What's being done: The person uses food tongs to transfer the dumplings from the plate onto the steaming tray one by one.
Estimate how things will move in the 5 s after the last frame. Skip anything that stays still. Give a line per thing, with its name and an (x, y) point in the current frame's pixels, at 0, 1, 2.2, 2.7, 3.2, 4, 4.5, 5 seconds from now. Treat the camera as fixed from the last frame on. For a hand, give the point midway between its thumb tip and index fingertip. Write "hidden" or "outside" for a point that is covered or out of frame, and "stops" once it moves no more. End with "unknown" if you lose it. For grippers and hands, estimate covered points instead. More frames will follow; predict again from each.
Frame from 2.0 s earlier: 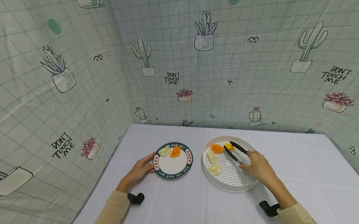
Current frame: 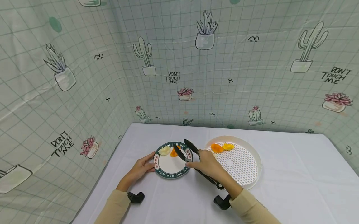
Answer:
black food tongs: (193, 158) (186, 162) (187, 162) (190, 162) (196, 163) (220, 172) (233, 173) (244, 172)
orange dumpling: (175, 152) (175, 152) (177, 147) (178, 145) (178, 145) (195, 154) (206, 154) (218, 154)
right hand: (192, 158) (185, 166) (186, 165) (188, 165) (192, 164) (216, 169) (228, 170) (240, 170)

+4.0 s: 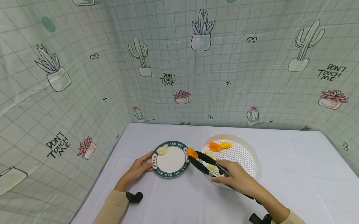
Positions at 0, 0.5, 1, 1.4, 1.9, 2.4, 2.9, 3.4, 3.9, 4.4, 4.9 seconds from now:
black food tongs: (218, 171) (231, 171) (241, 170) (246, 169) (245, 165) (244, 165) (248, 163) (242, 158) (225, 155) (209, 154) (197, 155)
orange dumpling: (192, 153) (203, 153) (215, 153) (220, 154) (220, 153) (220, 154) (222, 156) stops
right hand: (213, 168) (225, 168) (237, 168) (242, 167) (241, 164) (241, 163) (245, 161) (237, 156) (220, 154) (204, 152) (195, 152)

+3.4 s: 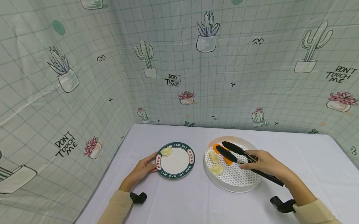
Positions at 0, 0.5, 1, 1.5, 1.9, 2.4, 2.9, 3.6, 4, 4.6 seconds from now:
black food tongs: (247, 160) (230, 157) (213, 156) (201, 156) (196, 155) (191, 156) (187, 156) (186, 157) stops
right hand: (242, 158) (225, 155) (208, 154) (199, 153) (192, 152) (188, 154) (185, 155) (183, 157) stops

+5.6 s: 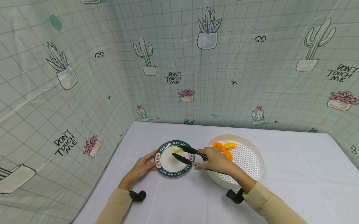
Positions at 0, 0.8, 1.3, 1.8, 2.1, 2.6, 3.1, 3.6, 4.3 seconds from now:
black food tongs: (200, 160) (224, 164) (236, 165) (245, 166) (252, 166) (261, 167) stops
pale cream dumpling: (177, 150) (197, 151) (210, 150) (219, 150) (225, 149) (237, 151) (241, 152) stops
right hand: (197, 158) (219, 163) (231, 163) (241, 163) (248, 164) (260, 164) stops

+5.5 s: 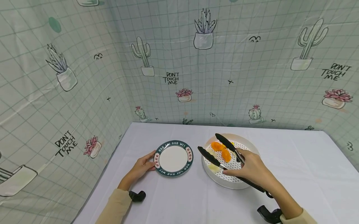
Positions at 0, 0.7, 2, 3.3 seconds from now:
black food tongs: (232, 162) (201, 167) (186, 174) (183, 176)
right hand: (230, 158) (201, 164) (187, 172) (188, 162)

